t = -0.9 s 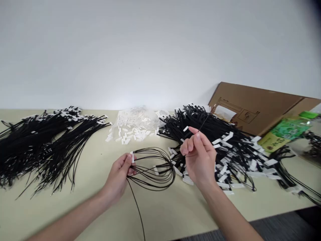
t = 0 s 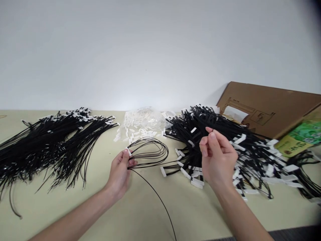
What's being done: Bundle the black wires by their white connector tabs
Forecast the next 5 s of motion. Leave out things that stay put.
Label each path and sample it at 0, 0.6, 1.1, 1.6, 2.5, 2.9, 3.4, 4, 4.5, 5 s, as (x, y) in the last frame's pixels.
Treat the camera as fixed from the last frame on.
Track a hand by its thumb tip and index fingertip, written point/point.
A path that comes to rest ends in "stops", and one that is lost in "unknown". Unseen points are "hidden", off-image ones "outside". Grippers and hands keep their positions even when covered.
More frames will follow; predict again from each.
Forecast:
black wire bundle with white connectors: (147, 153) (151, 156) (155, 160) (158, 182) (158, 183) (158, 183) (158, 184) (158, 184) (159, 185) (159, 187)
left hand: (131, 148)/(133, 153) (133, 150)/(136, 156) (136, 150)/(139, 158) (146, 157)/(146, 168) (145, 158)/(147, 167) (146, 158)/(147, 168) (147, 158)/(147, 167) (147, 158)/(148, 167) (148, 160)/(148, 170) (148, 160)/(147, 170)
right hand: (211, 134)/(208, 129) (222, 134)/(220, 133) (213, 137)/(212, 134) (161, 171)/(158, 174) (161, 172)/(159, 176) (161, 172)/(160, 176) (160, 171)/(160, 178) (161, 171)/(161, 179) (160, 170)/(159, 178) (158, 170)/(155, 176)

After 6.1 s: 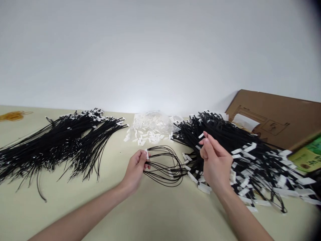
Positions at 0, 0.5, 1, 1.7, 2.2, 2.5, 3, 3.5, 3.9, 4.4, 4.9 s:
black wire bundle with white connectors: (165, 166) (167, 177) (168, 178) (168, 180) (168, 181) (168, 182) (168, 184) (169, 185) stops
left hand: (147, 150)/(151, 157) (153, 156)/(155, 163) (153, 156)/(155, 162) (155, 157)/(155, 163) (156, 158)/(156, 165) (156, 158)/(155, 165) (157, 159)/(157, 166) stops
right hand: (207, 141)/(206, 132) (170, 166)/(166, 166) (172, 167)/(167, 169) (171, 166)/(169, 172) (170, 167)/(171, 174) (170, 166)/(169, 172) (169, 168)/(169, 175) (168, 168)/(170, 176) (168, 169)/(168, 176) (167, 168)/(166, 175) (165, 170)/(159, 166)

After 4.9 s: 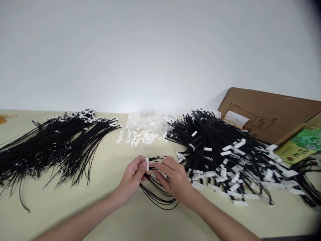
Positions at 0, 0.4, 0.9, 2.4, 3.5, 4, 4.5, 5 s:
black wire bundle with white connectors: (159, 187) (161, 192) (157, 191) (162, 155) outside (236, 153) hidden hidden
left hand: (149, 162)/(150, 169) (148, 162)/(152, 169) (142, 156)/(145, 164) (137, 151)/(138, 153) (142, 153)/(149, 155) (135, 146)/(137, 147) (92, 145)/(92, 141) (95, 138)/(96, 137)
right hand: (157, 171)/(151, 167) (159, 169)/(157, 172) (168, 165)/(166, 170) (244, 125)/(249, 137) outside (251, 164)/(251, 172) (232, 168)/(224, 156) (214, 177)/(202, 162)

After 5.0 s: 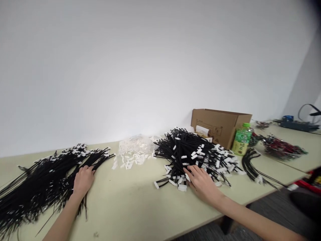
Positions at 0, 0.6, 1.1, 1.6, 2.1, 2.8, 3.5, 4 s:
black wire bundle with white connectors: hidden (83, 156) (130, 179) (129, 177) (147, 179) (160, 206) (157, 211) (153, 218)
left hand: (93, 170)/(94, 169) (83, 159)/(81, 160) (127, 178)/(138, 174) (130, 176)/(135, 171) (144, 188)/(149, 180) (151, 187)/(151, 193) (147, 183)/(149, 186) (146, 182)/(149, 186)
right hand: (192, 178)/(183, 169) (200, 133)/(196, 130) (184, 139)/(186, 137) (152, 168)/(149, 165) (167, 157)/(166, 151) (151, 180)/(148, 172) (152, 182)/(152, 189) (150, 185)/(150, 192)

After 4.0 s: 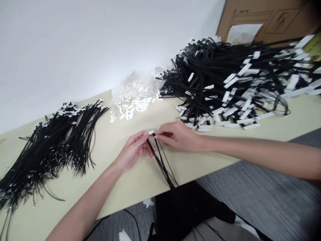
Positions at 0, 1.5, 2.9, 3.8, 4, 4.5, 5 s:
black wire bundle with white connectors: (167, 171) (165, 176) (164, 178) (163, 179) (162, 181) (158, 172) (156, 168)
small white connector housing: hidden (148, 128) (145, 134) (147, 134) (148, 133) (139, 130) (136, 129)
left hand: (149, 134)/(155, 137) (144, 135)/(150, 135) (146, 138)/(147, 141) (149, 140)/(148, 143) (149, 140)/(148, 143) (140, 132)/(143, 137) (139, 132)/(141, 137)
right hand: (156, 138)/(158, 143) (152, 129)/(151, 127) (153, 142)/(152, 142) (153, 148)/(156, 146) (151, 148)/(150, 148) (198, 56)/(188, 61) (157, 131)/(157, 134)

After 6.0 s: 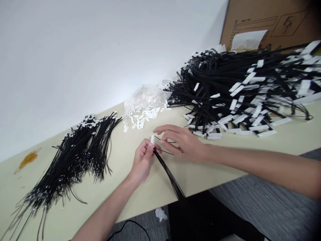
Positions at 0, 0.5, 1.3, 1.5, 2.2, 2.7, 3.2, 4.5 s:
right hand: (164, 143)/(166, 146) (163, 140)/(163, 143) (162, 150)/(158, 152) (163, 141)/(158, 144) (168, 132)/(165, 134) (169, 136)/(170, 142) (168, 136)/(169, 142) (169, 136)/(173, 142)

